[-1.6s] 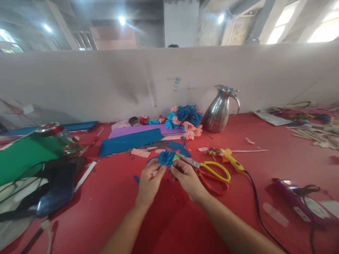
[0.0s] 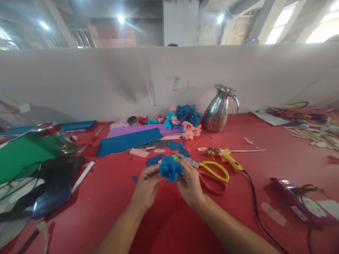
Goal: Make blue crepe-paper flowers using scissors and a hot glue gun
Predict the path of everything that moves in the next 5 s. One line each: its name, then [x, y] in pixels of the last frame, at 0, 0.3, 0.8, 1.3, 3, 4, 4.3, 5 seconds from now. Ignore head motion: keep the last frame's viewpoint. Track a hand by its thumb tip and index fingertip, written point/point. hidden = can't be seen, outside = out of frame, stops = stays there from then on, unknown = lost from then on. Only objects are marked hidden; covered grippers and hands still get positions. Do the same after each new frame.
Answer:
blue crepe-paper flower: [171, 169] [170, 167] [171, 168] [168, 159] [160, 152] stops
yellow hot glue gun: [226, 155] [226, 155] [226, 155] [226, 155] [226, 145] [185, 158] stops
left hand: [168, 173]/[167, 173] [169, 171]/[170, 170] [167, 172]/[169, 172] [169, 169]/[171, 166] [163, 162]/[161, 161] [162, 163]/[163, 167] stops
right hand: [177, 170]/[170, 174] [176, 174]/[170, 176] [178, 177]/[172, 179] [170, 170]/[168, 176] [221, 152]/[221, 153] [183, 165]/[184, 165] stops

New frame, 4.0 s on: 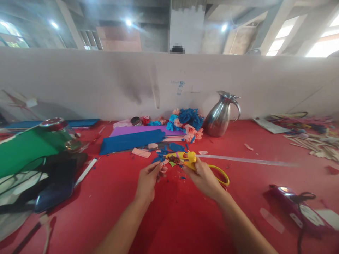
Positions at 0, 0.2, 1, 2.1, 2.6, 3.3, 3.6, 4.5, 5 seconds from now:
blue crepe-paper flower: [162, 155] [163, 155] [162, 155] [166, 154] [170, 155] [175, 157] [172, 158] [171, 160] [171, 168]
yellow hot glue gun: [188, 159] [186, 160] [188, 160] [232, 153] [232, 160] stops
left hand: [164, 163]/[165, 168] [164, 163]/[165, 167] [164, 164]/[165, 167] [166, 164]/[167, 167] [170, 165]/[169, 168] [173, 167]/[173, 166] [172, 167]/[173, 168] [172, 168]/[172, 172] [173, 173]/[172, 178]
right hand: [185, 166]/[186, 167] [184, 167]/[184, 165] [185, 167]/[186, 166] [226, 154]/[230, 161] [175, 164]/[172, 166] [174, 166]/[173, 170] [173, 169]/[172, 171] [174, 171]/[173, 175] [177, 169]/[174, 179]

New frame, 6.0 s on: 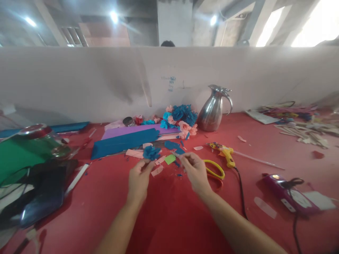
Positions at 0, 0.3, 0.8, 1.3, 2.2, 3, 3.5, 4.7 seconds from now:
blue crepe-paper flower: [151, 153] [138, 152] [134, 153] [146, 161] [145, 163] [146, 162] [140, 161] [137, 161]
stack of blue paper petals: [172, 145] [172, 145] [169, 142] [174, 158] [169, 167] [168, 168] [180, 154] [178, 153]
left hand: [157, 162]/[157, 163] [145, 158]/[146, 161] [140, 158]/[141, 161] [160, 164]/[160, 164] [164, 165]/[160, 170] [163, 166]/[160, 173] [158, 163]/[155, 164] [157, 163]/[155, 166]
right hand: [177, 158]/[178, 163] [189, 145]/[187, 148] [172, 143]/[173, 143] [176, 160]/[179, 160] [173, 162]/[175, 163] [171, 163]/[175, 165] [185, 152]/[186, 154] [224, 156]/[225, 156]

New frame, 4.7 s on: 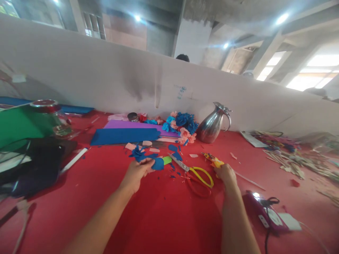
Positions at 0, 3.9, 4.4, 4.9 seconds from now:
blue crepe-paper flower: [138, 154] [151, 159] [161, 169] [158, 157]
blue crepe-paper petal: [158, 164] [160, 172] [164, 185] [173, 166]
left hand: [156, 160]/[153, 163] [159, 170]/[159, 164] [164, 181]/[165, 172] [163, 165]/[161, 162]
right hand: [215, 168]/[216, 169] [216, 162]/[219, 169] [169, 179]/[163, 175] [177, 161]/[175, 164]

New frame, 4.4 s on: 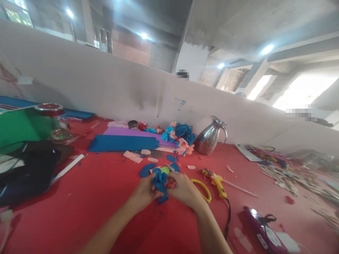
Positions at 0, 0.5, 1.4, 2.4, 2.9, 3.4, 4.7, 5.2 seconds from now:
blue crepe-paper flower: [160, 180] [158, 167] [155, 162] [166, 169] [166, 171] [166, 172] [162, 173] [161, 175]
blue crepe-paper petal: [163, 198] [172, 177] [177, 168] [173, 171] [172, 173] [171, 173] hidden hidden
left hand: [163, 194]/[164, 183] [163, 176]/[160, 172] [159, 171]/[159, 176] [168, 178]/[160, 185] [169, 179]/[162, 183] [168, 181]/[165, 178] [163, 179]/[161, 171] [165, 180]/[164, 174]
right hand: [168, 191]/[163, 186] [176, 172]/[174, 175] [183, 162]/[181, 167] [176, 165]/[174, 169] [176, 165]/[174, 170] [176, 166]/[173, 169] [168, 178]/[166, 180] [163, 178]/[163, 185]

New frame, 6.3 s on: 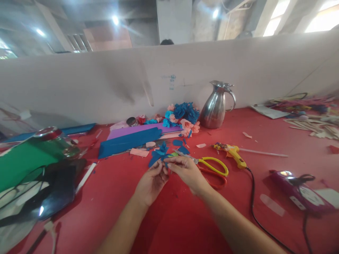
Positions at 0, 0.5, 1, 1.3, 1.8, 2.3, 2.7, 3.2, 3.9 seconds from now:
blue crepe-paper flower: [163, 153] [168, 154] [165, 155] [163, 158] [158, 165] [163, 170] [160, 167] [159, 161] [160, 160]
left hand: [165, 165]/[162, 165] [168, 165]/[168, 170] [164, 164]/[165, 166] [165, 166]/[163, 171] [162, 164]/[162, 164] [166, 172]/[168, 164] [163, 169]/[160, 159] [164, 166]/[160, 159] [162, 165]/[160, 159]
right hand: [167, 165]/[164, 163] [167, 161]/[169, 169] [165, 164]/[165, 166] [167, 166]/[166, 170] [171, 160]/[171, 170] [171, 160]/[173, 166] [180, 149]/[179, 163] [169, 160]/[172, 164] [173, 166]/[175, 167]

